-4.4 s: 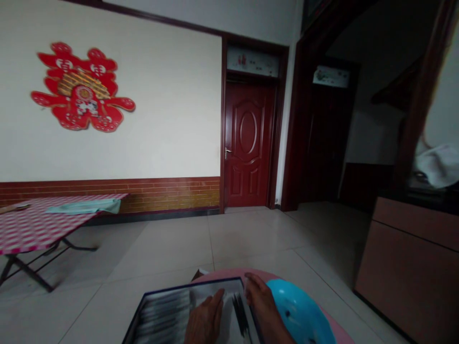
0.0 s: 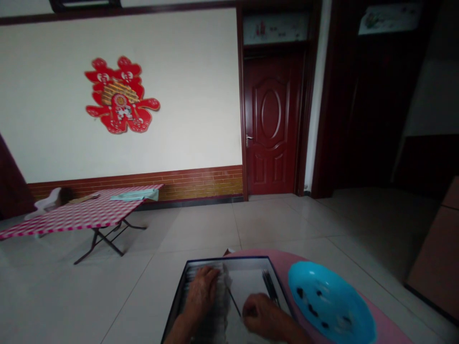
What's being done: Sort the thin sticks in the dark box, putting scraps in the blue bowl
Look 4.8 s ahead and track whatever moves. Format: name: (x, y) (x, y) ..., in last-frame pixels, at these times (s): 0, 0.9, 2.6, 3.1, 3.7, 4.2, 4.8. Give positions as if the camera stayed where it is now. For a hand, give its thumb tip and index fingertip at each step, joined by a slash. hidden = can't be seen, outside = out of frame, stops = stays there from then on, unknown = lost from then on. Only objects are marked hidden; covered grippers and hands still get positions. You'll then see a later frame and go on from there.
thin black pen refill: (237, 308) (238, 306) (247, 270) hidden hidden hidden hidden
clear plastic pen barrel: hidden (261, 277) (266, 265) (247, 275) (247, 278) stops
left hand: (213, 279)/(221, 274) (231, 268)/(233, 263) (238, 277)/(240, 273) (244, 280)/(249, 279) (244, 284)/(247, 275) (242, 283)/(247, 276) (239, 283)/(246, 272)
right hand: (250, 322)/(244, 326) (254, 284)/(249, 284) (266, 262)/(258, 265) (250, 271)/(248, 269) (251, 273)/(250, 273) (248, 276)/(245, 280) (249, 280)/(243, 277)

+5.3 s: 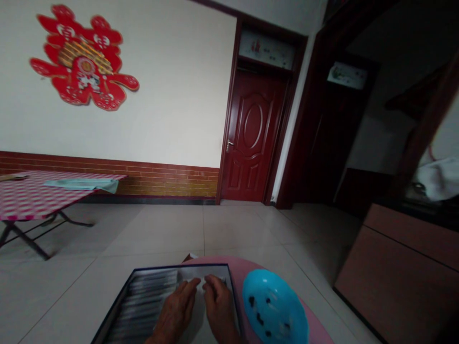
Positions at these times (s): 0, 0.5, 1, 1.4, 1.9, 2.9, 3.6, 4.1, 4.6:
left hand: (194, 292)/(201, 281) (196, 293)/(202, 283) (194, 294)/(202, 285) (195, 291)/(200, 283) (194, 294)/(201, 290) (192, 294)/(199, 286) (195, 298)/(201, 291) stops
right hand: (209, 284)/(203, 278) (273, 294)/(267, 294) (271, 299)/(269, 304) (238, 277)/(237, 278) (204, 283)/(203, 279) (201, 287)/(200, 281) (204, 283)/(199, 294) (206, 285)/(201, 296) (205, 287)/(200, 298)

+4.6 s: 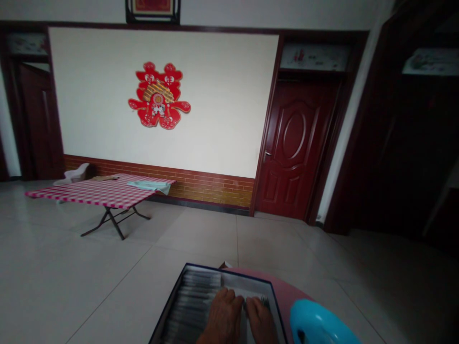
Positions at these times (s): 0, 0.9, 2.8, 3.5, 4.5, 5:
clear plastic pen barrel: (243, 304) (242, 305) (230, 279) hidden hidden hidden
left hand: (236, 308)/(242, 305) (235, 308)/(243, 308) (233, 285)/(233, 278) (233, 298)/(241, 289) (234, 304)/(245, 294) (233, 304)/(244, 293)

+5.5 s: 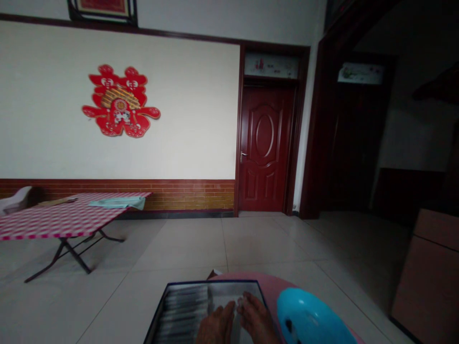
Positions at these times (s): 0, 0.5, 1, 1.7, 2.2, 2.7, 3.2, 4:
clear plastic pen barrel: (236, 306) (236, 310) (233, 315) (235, 315) (226, 299) (190, 294) hidden hidden
left hand: (228, 316)/(235, 305) (226, 316)/(231, 317) (224, 321)/(230, 325) (222, 327)/(230, 327) (218, 306)/(223, 305) (190, 301)/(194, 305) (215, 301)/(219, 301) (208, 300)/(213, 295)
right hand: (245, 300)/(243, 294) (238, 304)/(238, 297) (236, 308)/(234, 305) (240, 309)/(238, 306) (247, 297)/(242, 295) (245, 297)/(240, 300) (236, 321)/(233, 317) outside

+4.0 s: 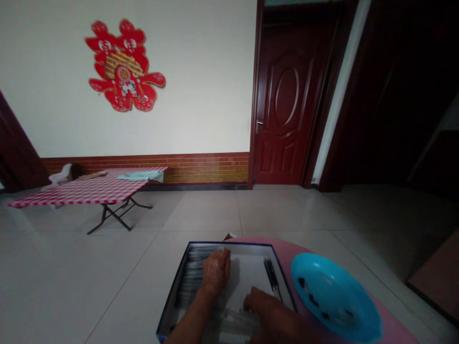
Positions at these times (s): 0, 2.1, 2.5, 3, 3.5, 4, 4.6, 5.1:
bunch of clear pen barrels: (235, 323) (246, 312) (262, 280) (247, 280) (250, 294) stops
right hand: outside/(245, 312) (261, 327)/(257, 316) (259, 286)/(256, 289) (247, 282)/(245, 269) (246, 266)/(244, 272) (247, 259)/(246, 262) (245, 260)/(242, 266) (250, 262)/(248, 254)

